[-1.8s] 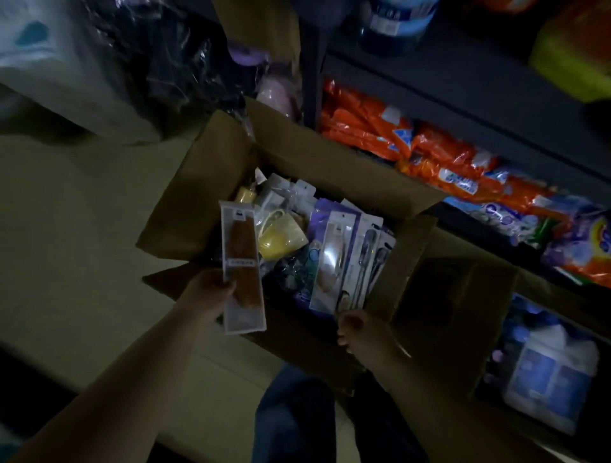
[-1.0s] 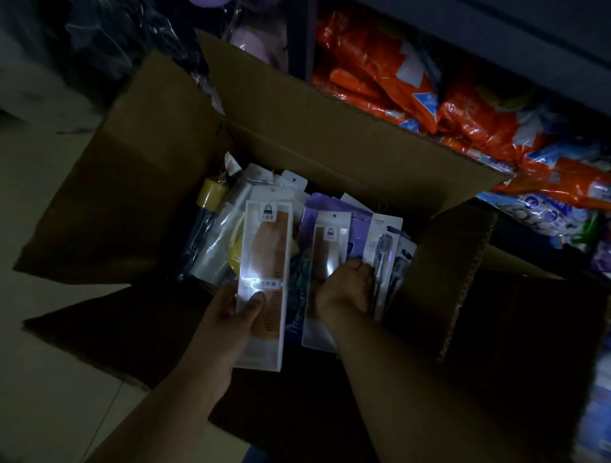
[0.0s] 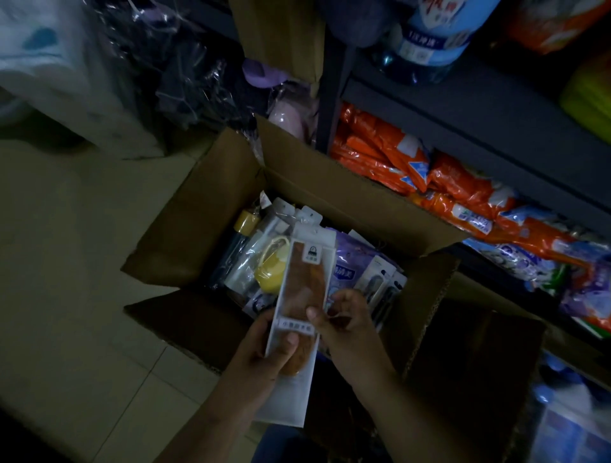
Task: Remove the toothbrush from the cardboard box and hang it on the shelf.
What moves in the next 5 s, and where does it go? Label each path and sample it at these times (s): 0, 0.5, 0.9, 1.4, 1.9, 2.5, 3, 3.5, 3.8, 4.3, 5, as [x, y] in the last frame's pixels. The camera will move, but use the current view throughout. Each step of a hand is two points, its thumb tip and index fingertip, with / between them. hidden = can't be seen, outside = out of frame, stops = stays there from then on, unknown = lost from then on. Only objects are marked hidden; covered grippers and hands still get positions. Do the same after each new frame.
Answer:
wooden comb in clear case: [286, 325] hidden hidden hidden hidden hidden [240, 260] stops
wooden comb in clear case: [299, 327] [336, 359] [449, 456] outside [305, 440] [300, 361] [253, 265] stops
toothbrush in white blister pack: [372, 284] [372, 284] [372, 284] [372, 284] [372, 284] [372, 284] [372, 284] [372, 284] [365, 298] [357, 312] [339, 313]
left hand: [305, 334]/[297, 307] outside/[320, 335] outside/[395, 379] [382, 455]/[377, 429] [300, 428]/[311, 416] [273, 364]/[282, 361] [200, 303]/[206, 295] [265, 306]/[272, 298] [312, 319]/[318, 315] [333, 326]/[327, 318] [342, 314]/[344, 312]
right hand: [306, 307]/[322, 295] [385, 187]/[360, 201] [498, 197]/[446, 205] [411, 379]/[395, 371] [324, 402]/[323, 400] [302, 387]/[299, 374] [232, 275]/[252, 273] [326, 300]/[348, 290] [338, 306]/[384, 305] [341, 323]/[371, 298] [326, 320]/[328, 305]

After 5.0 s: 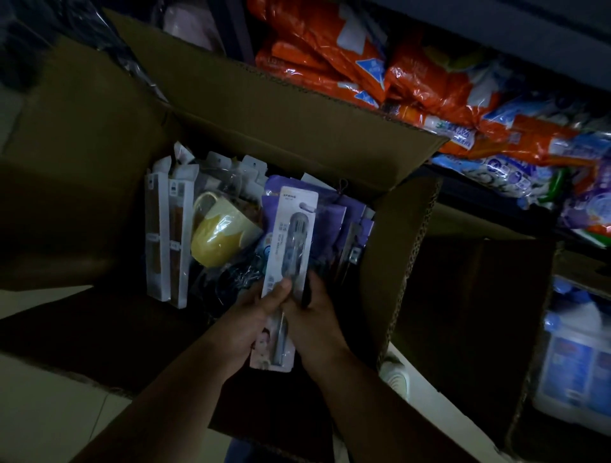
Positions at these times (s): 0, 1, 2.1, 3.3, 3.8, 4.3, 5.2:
toothbrush in white blister pack: [284, 279] [180, 285] hidden hidden hidden hidden hidden
toothbrush in white blister pack: [357, 248] [339, 269] hidden hidden hidden hidden hidden
left hand: [292, 279]/[300, 275] [188, 304]/[192, 282] unknown
right hand: [276, 291]/[277, 271] [322, 285]/[335, 286] unknown

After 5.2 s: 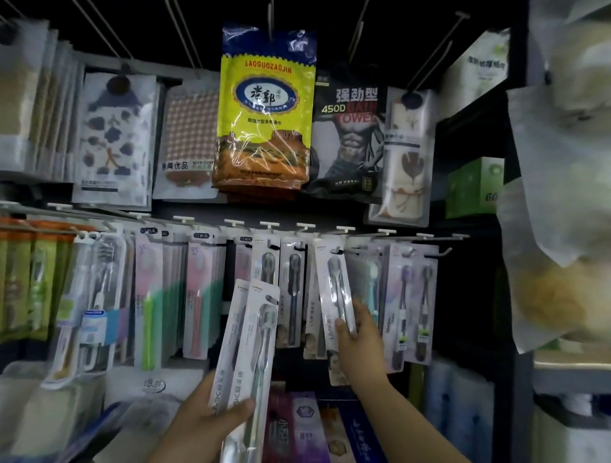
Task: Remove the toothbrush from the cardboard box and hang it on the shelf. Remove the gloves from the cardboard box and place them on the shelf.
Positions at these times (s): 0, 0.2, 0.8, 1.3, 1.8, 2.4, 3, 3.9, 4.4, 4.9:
toothbrush in white blister pack: [253, 372] [261, 372] [318, 358] [347, 314] [316, 305] [316, 305] hidden hidden hidden hidden
toothbrush in white blister pack: [229, 358] [235, 358] [268, 378] [252, 384] [269, 381] [341, 319] [326, 311] [295, 327] hidden hidden
toothbrush in white blister pack: [337, 305] [327, 310] [323, 305] [323, 305] [323, 305] hidden hidden hidden hidden hidden
left hand: [263, 395]/[242, 356] [266, 384]/[245, 346] [283, 379]/[277, 362] [261, 391]/[268, 376] [269, 376]/[273, 356] [260, 396]/[267, 393] [212, 414]/[219, 412] outside unknown
right hand: [337, 318]/[353, 295] [324, 325]/[339, 311] [321, 355]/[329, 329] [351, 309]/[358, 291] [304, 355]/[306, 347] [350, 318]/[350, 303] [331, 320]/[335, 322] outside unknown

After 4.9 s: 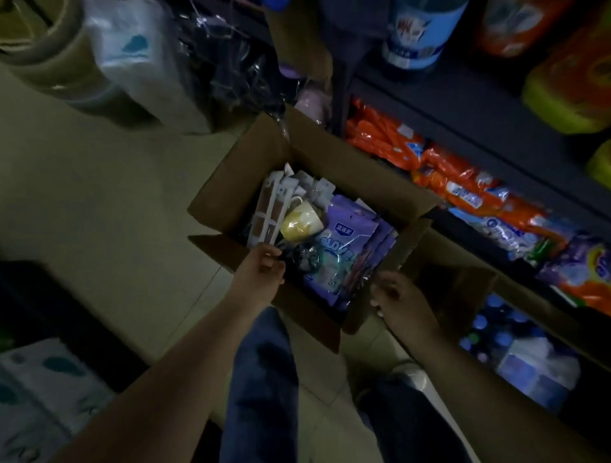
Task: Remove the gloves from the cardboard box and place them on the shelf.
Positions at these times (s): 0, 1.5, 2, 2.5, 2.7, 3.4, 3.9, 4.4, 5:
open cardboard box: [310, 234] [306, 226] [234, 242] outside outside outside outside outside outside
left hand: [281, 262]/[281, 254] [237, 178]/[229, 187] [123, 237]/[128, 251] outside outside outside outside outside outside
right hand: [368, 285]/[371, 276] [373, 268]/[372, 274] [350, 236]/[349, 247] [105, 105]/[91, 105] [7, 50]/[31, 62] outside outside outside outside

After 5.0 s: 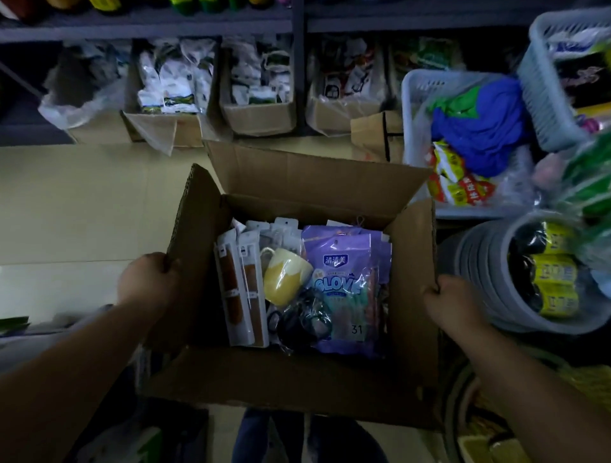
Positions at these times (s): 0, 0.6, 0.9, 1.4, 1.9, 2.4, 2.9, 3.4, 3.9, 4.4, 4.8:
open cardboard box: [301, 286] [286, 214] [293, 218] [292, 225] stops
purple packs of gloves, green pair in front: [339, 291] [339, 291] [339, 291] [339, 291] [339, 291] [314, 224] [315, 216] [302, 196] [273, 225] [277, 230] [275, 212]
purple pack of pink gloves: [384, 267] [384, 267] [384, 267] [384, 267] [384, 267] [384, 267] [384, 267] [351, 244] [331, 230] [337, 244] [331, 232]
left hand: [176, 259]/[172, 276] [185, 204]/[184, 216] [209, 213]/[210, 223] [213, 232]/[209, 234] [273, 237]/[269, 220] [287, 249]/[285, 233] [283, 242]/[285, 235] [292, 191]/[304, 206] [268, 241]/[265, 237] [273, 244]/[268, 242] [269, 234]/[267, 230]
right hand: [426, 286]/[430, 305] [385, 208]/[390, 218] [372, 209]/[379, 217] [366, 221]/[368, 226] [320, 244]/[340, 228] [321, 245]/[340, 241] [326, 235]/[333, 236] [312, 222]/[313, 216] [324, 237]/[334, 237] [322, 246]/[348, 242] [328, 236]/[329, 236]

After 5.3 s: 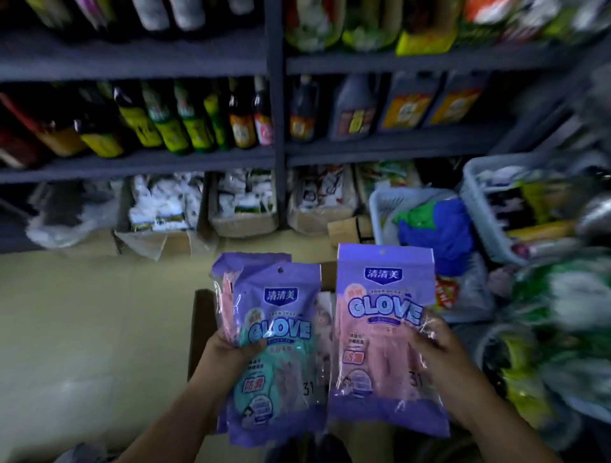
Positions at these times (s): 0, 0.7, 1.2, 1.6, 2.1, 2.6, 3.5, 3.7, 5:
purple packs of gloves, green pair in front: [272, 351] [583, 383] hidden hidden hidden hidden hidden hidden hidden
purple pack of pink gloves: [385, 336] outside hidden hidden hidden hidden hidden hidden hidden
left hand: [276, 346]/[265, 332] outside/[589, 350] unknown
right hand: [394, 318]/[396, 307] outside unknown

